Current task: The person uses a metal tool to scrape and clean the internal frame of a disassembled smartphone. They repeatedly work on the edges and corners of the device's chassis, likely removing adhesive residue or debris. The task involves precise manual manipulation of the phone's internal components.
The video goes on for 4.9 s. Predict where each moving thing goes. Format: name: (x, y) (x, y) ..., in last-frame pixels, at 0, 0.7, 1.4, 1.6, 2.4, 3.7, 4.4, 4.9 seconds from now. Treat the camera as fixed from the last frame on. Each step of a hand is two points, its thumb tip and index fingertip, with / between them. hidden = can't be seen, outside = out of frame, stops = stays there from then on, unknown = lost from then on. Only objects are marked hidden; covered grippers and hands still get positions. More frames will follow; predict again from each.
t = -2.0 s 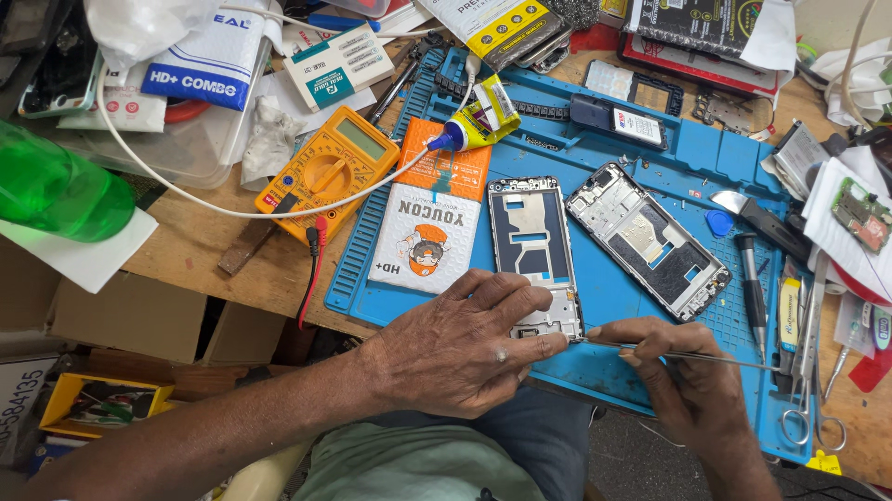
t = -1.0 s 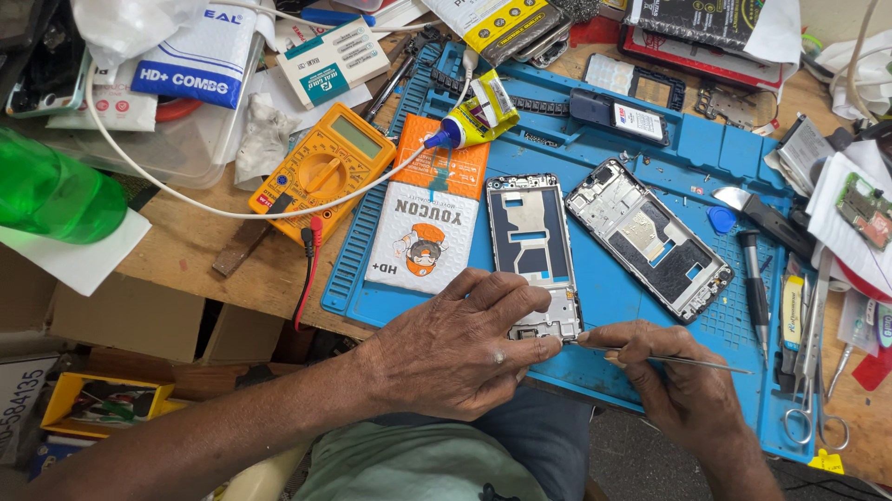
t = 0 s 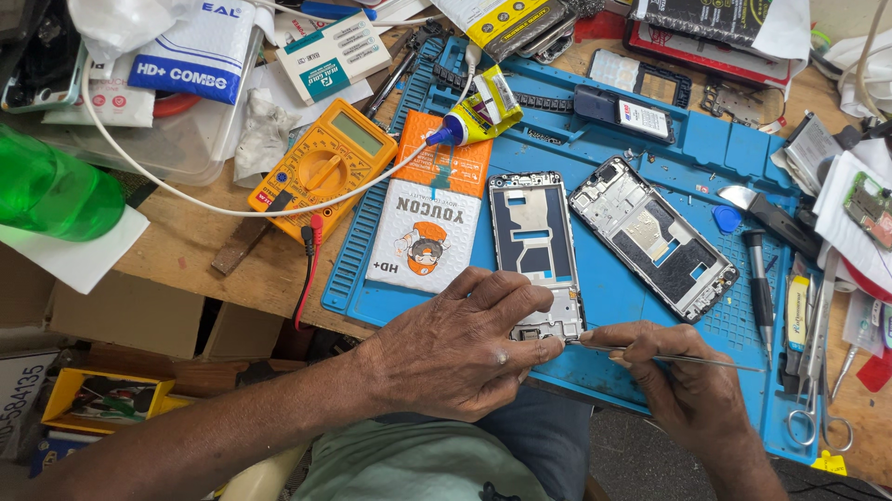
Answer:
smartphone chassis frame: (538, 256) (539, 256) (536, 257) (536, 256) (535, 257) (571, 290) (542, 333) (539, 332)
long metal tweezers: (666, 356) (670, 352) (667, 352) (664, 356) (663, 354) (879, 409) (665, 389) (658, 386)
left hand: (520, 376)/(552, 345) (521, 376)/(552, 349) (514, 378)/(551, 348) (518, 377)/(552, 348) (518, 376)/(550, 349) (590, 334)/(608, 256) (582, 381)/(556, 311) (579, 382)/(551, 320)
right hand: (631, 354)/(628, 336) (630, 351)/(636, 338) (626, 352)/(632, 339) (625, 351)/(627, 337) (624, 352)/(628, 338) (810, 364)/(817, 359) (637, 353)/(648, 334) (630, 357)/(639, 333)

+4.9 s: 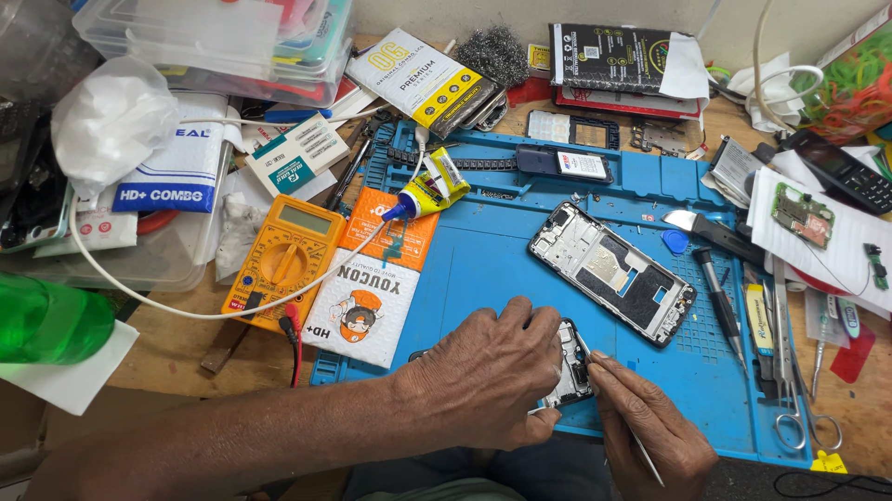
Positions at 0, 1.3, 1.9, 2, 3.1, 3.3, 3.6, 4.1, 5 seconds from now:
long metal tweezers: (623, 412) (624, 409) (627, 411) (625, 410) (682, 358) (658, 358) (656, 350) (643, 351) (637, 357)
left hand: (547, 420)/(514, 362) (544, 416)/(517, 358) (542, 418)/(514, 358) (543, 417)/(515, 356) (544, 427)/(519, 355) (541, 422)/(503, 361) (537, 424)/(502, 365) (533, 421)/(496, 372) (530, 420)/(495, 371)
right hand: (595, 387)/(596, 363) (595, 384)/(595, 365) (599, 383)/(600, 367) (597, 384)/(598, 366) (623, 350)/(631, 330) (611, 350)/(610, 330) (609, 346)/(613, 330) (599, 351)/(602, 338) (590, 354)/(597, 338)

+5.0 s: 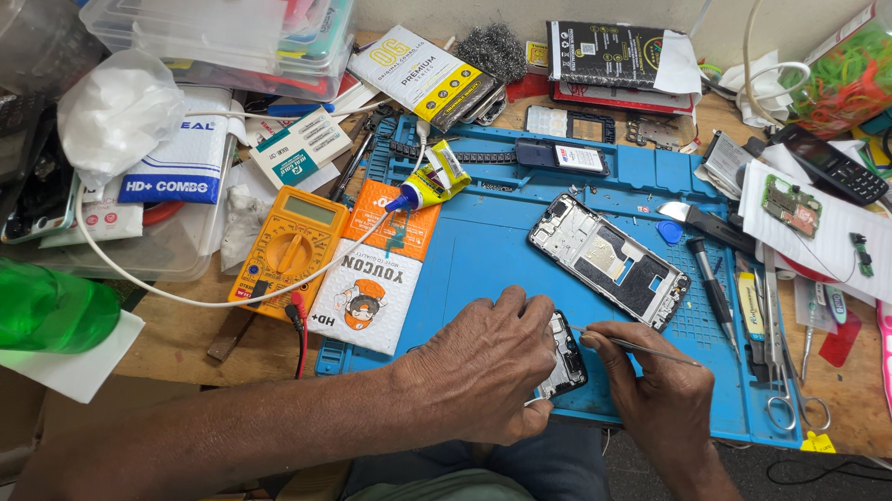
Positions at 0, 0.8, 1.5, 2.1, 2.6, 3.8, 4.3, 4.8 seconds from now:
long metal tweezers: (637, 347) (644, 335) (630, 345) (631, 338) (631, 339) (644, 330) (638, 331) (703, 322)
left hand: (533, 408)/(499, 361) (533, 412)/(495, 362) (532, 409)/(496, 362) (531, 410)/(495, 363) (532, 409)/(497, 365) (533, 408)/(509, 345) (527, 407)/(508, 342) (517, 408)/(518, 336)
right hand: (592, 344)/(598, 328) (594, 335)/(597, 319) (588, 343)/(592, 325) (590, 338)/(590, 324) (587, 338)/(590, 323) (594, 331)/(593, 317) (589, 336)/(589, 324) (654, 314)/(644, 307)

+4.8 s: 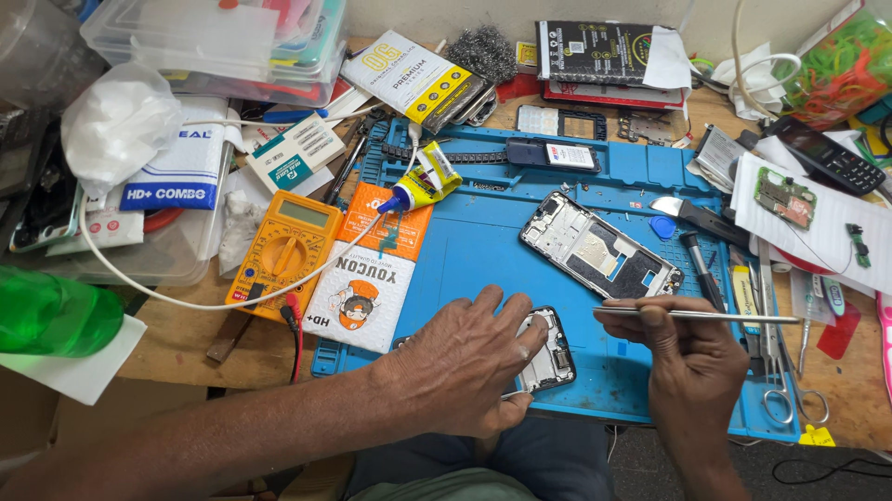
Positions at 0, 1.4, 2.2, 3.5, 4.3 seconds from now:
smartphone chassis frame: (488, 363) (495, 360) (479, 333) (494, 321) (471, 331)
long metal tweezers: (697, 315) (715, 319) (602, 368) (684, 330) (670, 306)
left hand: (512, 401)/(513, 330) (516, 400)/(545, 321) (516, 332)/(543, 306) (519, 351)/(529, 278) (437, 284)/(513, 273)
right hand: (647, 307)/(639, 300) (684, 310)/(666, 301) (607, 341)/(599, 353) (672, 322)/(655, 313) (661, 295)/(646, 290)

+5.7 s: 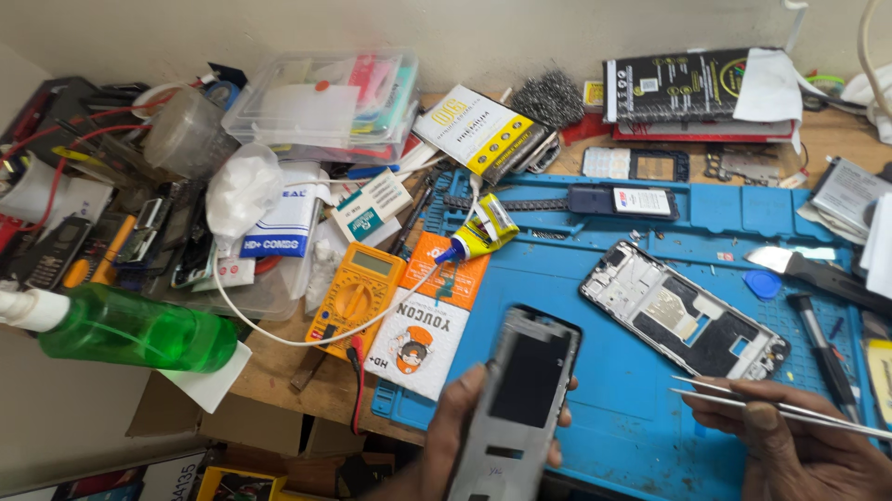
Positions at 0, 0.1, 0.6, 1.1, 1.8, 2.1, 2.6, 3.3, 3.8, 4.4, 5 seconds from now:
smartphone chassis frame: (513, 415) (539, 424) (514, 404) (511, 403) (515, 400) (516, 399) (513, 394) (508, 392) stops
long metal tweezers: (786, 411) (798, 422) (694, 427) (675, 411) (685, 395) (685, 399) (671, 371) (692, 352) (677, 350) (665, 354) (674, 367)
left hand: (466, 362)/(555, 350) (539, 462)/(558, 382) (552, 452)/(539, 376) (550, 452)/(525, 385) (547, 447)/(529, 377) (549, 445)/(522, 388) (538, 433)/(517, 398) (536, 432)/(514, 391) (537, 431)/(514, 394) (537, 437)/(516, 385) (534, 440)/(546, 366)
right hand: (757, 394)/(738, 389) (765, 403)/(746, 397) (636, 400)/(640, 378) (621, 387)/(624, 376) (632, 376)/(638, 370) (630, 380)/(632, 369) (618, 374)/(620, 357) (637, 361)/(635, 352) (628, 364)/(626, 349) (618, 366)/(619, 351) (637, 367)/(635, 360)

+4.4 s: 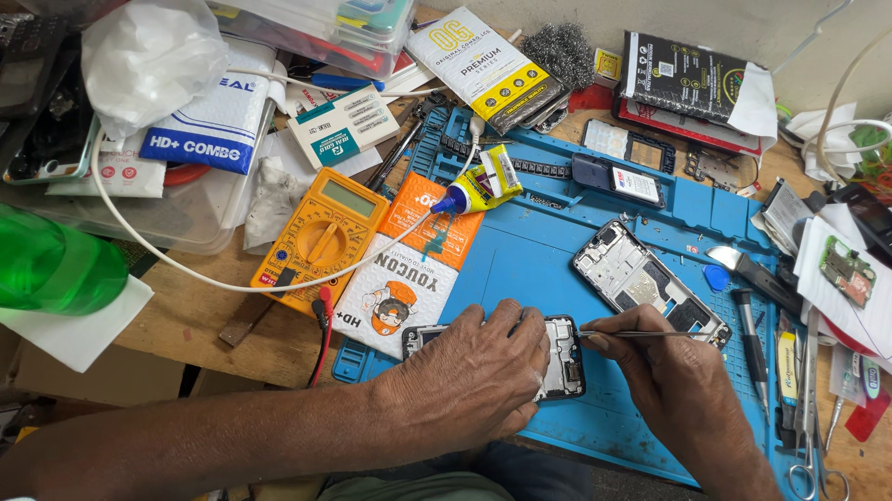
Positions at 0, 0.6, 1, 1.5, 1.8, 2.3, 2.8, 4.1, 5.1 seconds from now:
long metal tweezers: (648, 334) (652, 346) (654, 364) (650, 369) stops
left hand: (523, 410)/(502, 357) (519, 413)/(537, 338) (517, 419)/(544, 341) (514, 418)/(549, 338) (513, 417)/(551, 338) (513, 414)/(546, 334) (515, 414)/(544, 330) stops
right hand: (600, 342)/(600, 328) (617, 344)/(613, 337) (609, 359)/(609, 342) (604, 359)/(608, 347) stops

